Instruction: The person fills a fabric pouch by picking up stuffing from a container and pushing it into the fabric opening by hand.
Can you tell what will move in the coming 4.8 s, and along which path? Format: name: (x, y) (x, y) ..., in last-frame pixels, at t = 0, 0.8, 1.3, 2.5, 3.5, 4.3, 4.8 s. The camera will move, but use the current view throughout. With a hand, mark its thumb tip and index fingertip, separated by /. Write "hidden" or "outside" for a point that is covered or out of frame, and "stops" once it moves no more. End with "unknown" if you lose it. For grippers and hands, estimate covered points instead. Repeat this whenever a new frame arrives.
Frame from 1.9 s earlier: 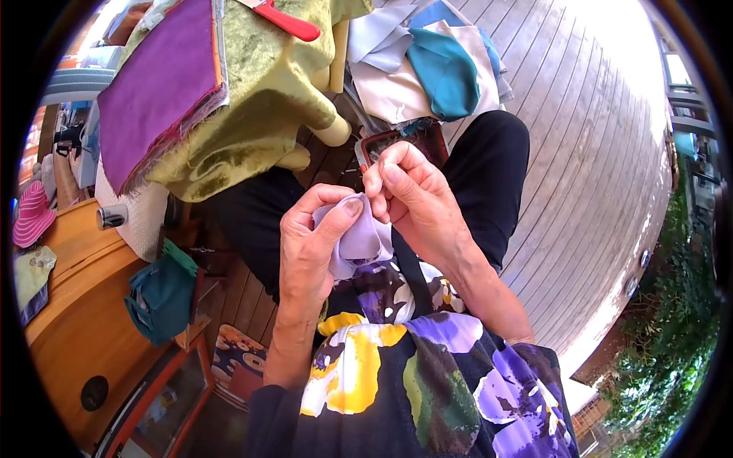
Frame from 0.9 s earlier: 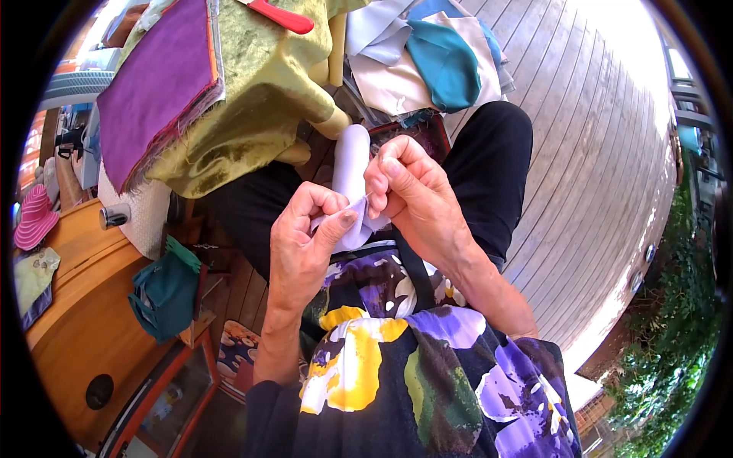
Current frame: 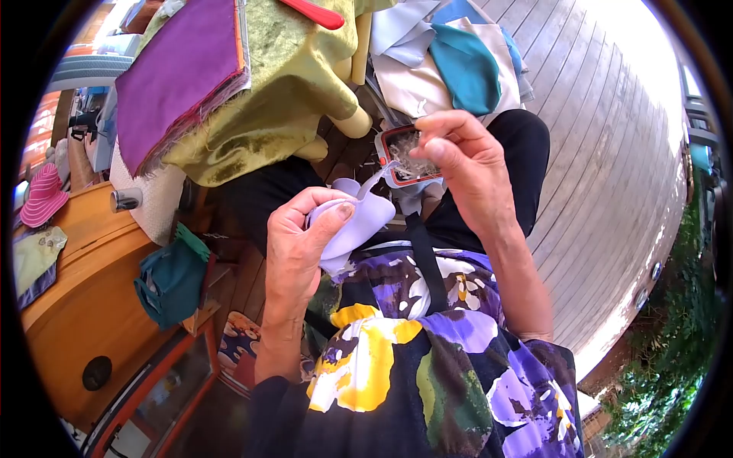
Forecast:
lavender satin fabric piece: (357, 220) (375, 210) (391, 218) (370, 208) (385, 214) (392, 206) (375, 192)
left hand: (351, 207)/(350, 202) (384, 220)/(374, 211) (369, 195)/(373, 198) (335, 170)/(347, 187) (371, 195)/(374, 201) (371, 188)/(372, 194) (325, 172)/(333, 167)
right hand: (426, 144)/(420, 126) (384, 188)/(379, 189) (418, 169)/(402, 176) (432, 179)/(417, 181) (425, 143)/(418, 159) (429, 164)/(429, 168) (429, 185)/(423, 184)

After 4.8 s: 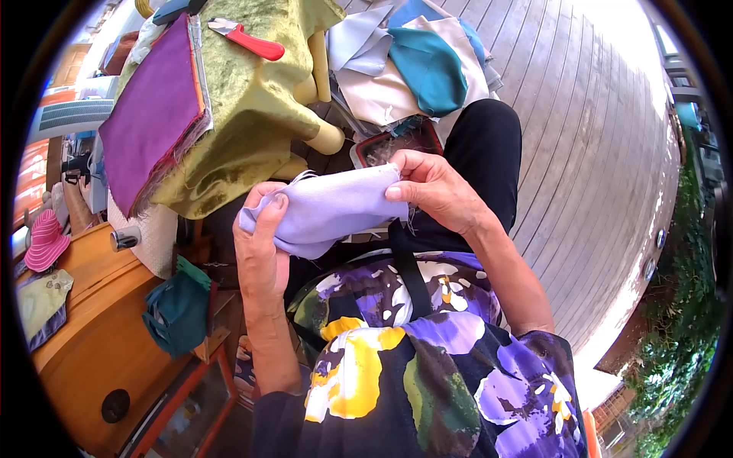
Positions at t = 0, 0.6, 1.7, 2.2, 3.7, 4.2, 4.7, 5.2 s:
lavender satin fabric piece: (332, 208) (355, 211) (310, 210) (344, 218) (302, 187) (266, 183) (279, 184) (273, 192)
left hand: (282, 198)/(291, 192) (314, 202)/(330, 184) (269, 200)/(282, 174) (305, 207)/(321, 187) (251, 179)/(256, 182) (214, 184)/(216, 163) (184, 192)/(194, 165) (205, 220)/(199, 192)
right hand: (385, 194)/(381, 193) (398, 129)/(393, 135) (545, 88)/(530, 81) (396, 77)/(389, 89) (407, 78)/(393, 83) (464, 72)/(455, 73) (369, 127)/(375, 117) (352, 153)/(347, 143)

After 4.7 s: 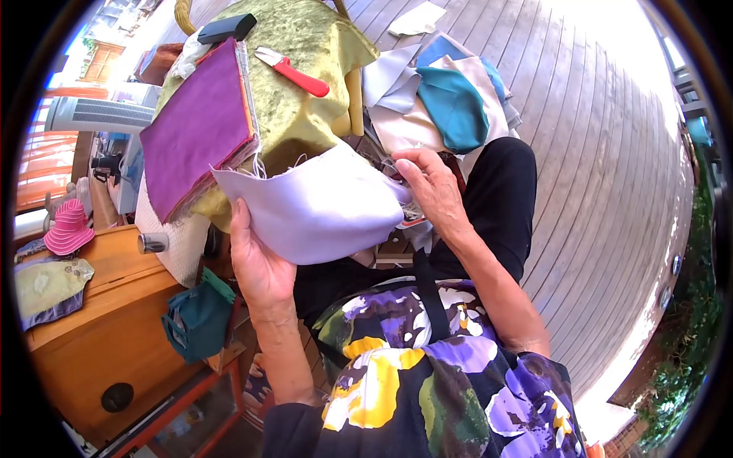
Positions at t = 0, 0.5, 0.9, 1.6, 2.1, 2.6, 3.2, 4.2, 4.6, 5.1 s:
lavender satin fabric piece: (321, 208) (316, 215) (333, 216) (380, 239) (378, 235) (354, 228) (336, 222) (287, 222) (280, 182) (277, 177)
left hand: (235, 205)/(245, 182) (251, 233)/(246, 207) (286, 241)/(270, 221) (390, 244)/(385, 240) (371, 223)/(373, 212) (321, 205)/(323, 186) (271, 210)/(269, 200) (213, 186)/(213, 176) (236, 147)/(232, 134) (215, 140)/(202, 126)
right hand: (401, 164)/(406, 154) (387, 186)/(383, 177) (380, 191)/(371, 179) (411, 161)/(398, 168) (369, 197)/(367, 198) (373, 216)/(374, 213) (409, 222)/(412, 217) (374, 302)/(358, 291) (332, 249)/(326, 218) (377, 261)/(379, 257)

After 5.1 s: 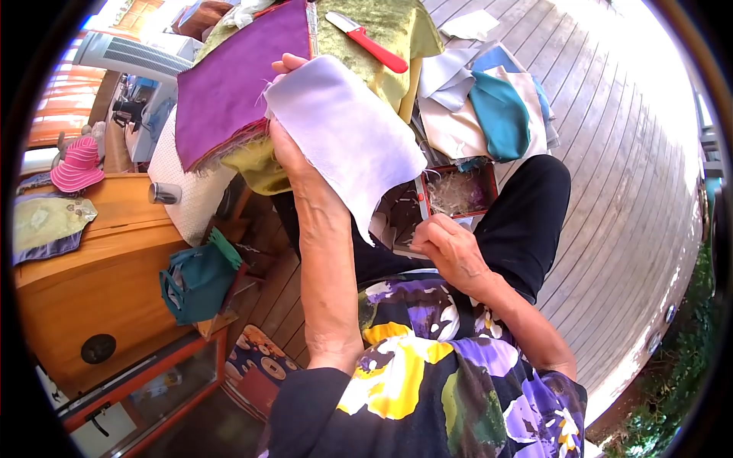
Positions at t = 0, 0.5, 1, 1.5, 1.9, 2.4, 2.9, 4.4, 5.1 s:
lavender satin fabric piece: (346, 137) (362, 123) (361, 127) (367, 121) (376, 137) (371, 184) (408, 196) (429, 193) (421, 214)
wisp of loose pale threads: hidden hidden hidden hidden hidden (548, 196) hidden (520, 148) hidden
left hand: (287, 83)/(277, 65) (314, 76)/(315, 65) (308, 83)/(316, 81) (309, 85)/(331, 79) (312, 91)/(346, 90) (323, 101)/(344, 119) (405, 128)/(403, 142) (435, 129)/(434, 145) (436, 180)/(437, 183)
right hand: (419, 246)/(423, 243) (382, 200)/(392, 182) (395, 234)/(405, 230) (383, 207)/(395, 197) (393, 244)/(404, 235) (613, 163)/(607, 161) (430, 161)/(435, 170) (537, 132)/(526, 150) (621, 115)/(612, 122)

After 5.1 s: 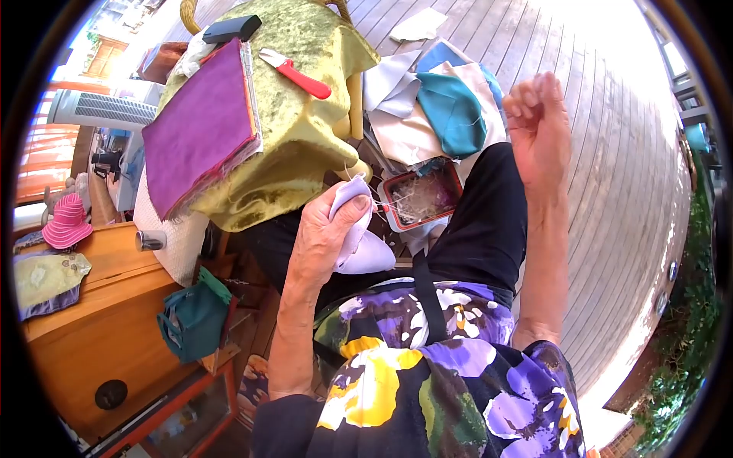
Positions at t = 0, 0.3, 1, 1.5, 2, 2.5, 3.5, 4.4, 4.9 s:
lavender satin fabric piece: (359, 232) (370, 231) (372, 238) (374, 240) (378, 240) (379, 242) (344, 243) (343, 236) (368, 238)
wisp of loose pale threads: hidden hidden (455, 158) (456, 157) (434, 170) (422, 197) hidden hidden hidden
left hand: (365, 198)/(371, 200) (372, 195)/(379, 201) (367, 198)/(376, 211) (376, 201)/(384, 213) (390, 211)/(391, 211) (387, 212)/(390, 211) (315, 207)/(322, 207) (298, 195)/(299, 194) (346, 222)/(349, 224)
right hand: (557, 82)/(549, 93) (377, 203)/(394, 204) (454, 139)/(450, 152) (457, 138)/(451, 142) (435, 150)/(428, 159) (422, 179)/(413, 190) (427, 186)/(424, 183) (357, 226)/(361, 217) (363, 203)/(364, 205)

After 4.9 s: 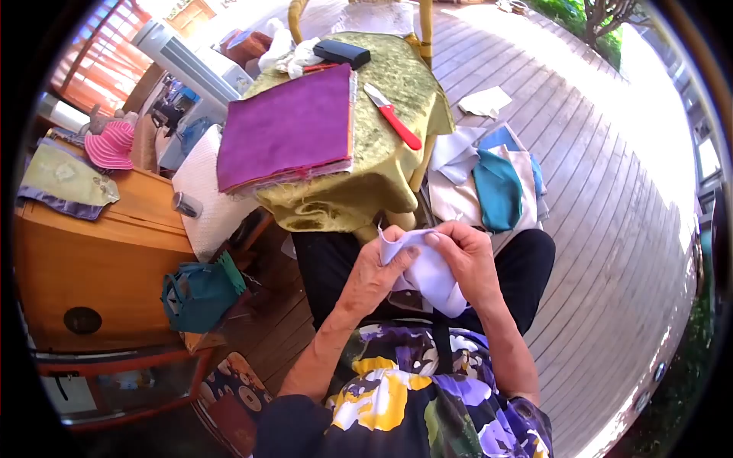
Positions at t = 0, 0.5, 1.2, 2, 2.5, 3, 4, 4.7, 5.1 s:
lavender satin fabric piece: (426, 268) (420, 272) (420, 269) (438, 288) (426, 281) (442, 278) (427, 269) (419, 270) (419, 270)
left hand: (417, 250)/(414, 253) (420, 252)/(422, 245) (406, 244)/(405, 238) (437, 281)/(437, 266) (406, 261)/(408, 250) (424, 296)/(423, 246) (435, 259)/(434, 251) (421, 254)/(425, 257) (397, 236)/(405, 243)
right hand: (430, 241)/(428, 243) (483, 212)/(474, 225) (435, 264)/(433, 263) (448, 230)/(446, 245) (490, 228)/(471, 239) (434, 277)/(439, 270) (442, 254)/(436, 250) (436, 258)/(433, 260) (487, 224)/(481, 233)

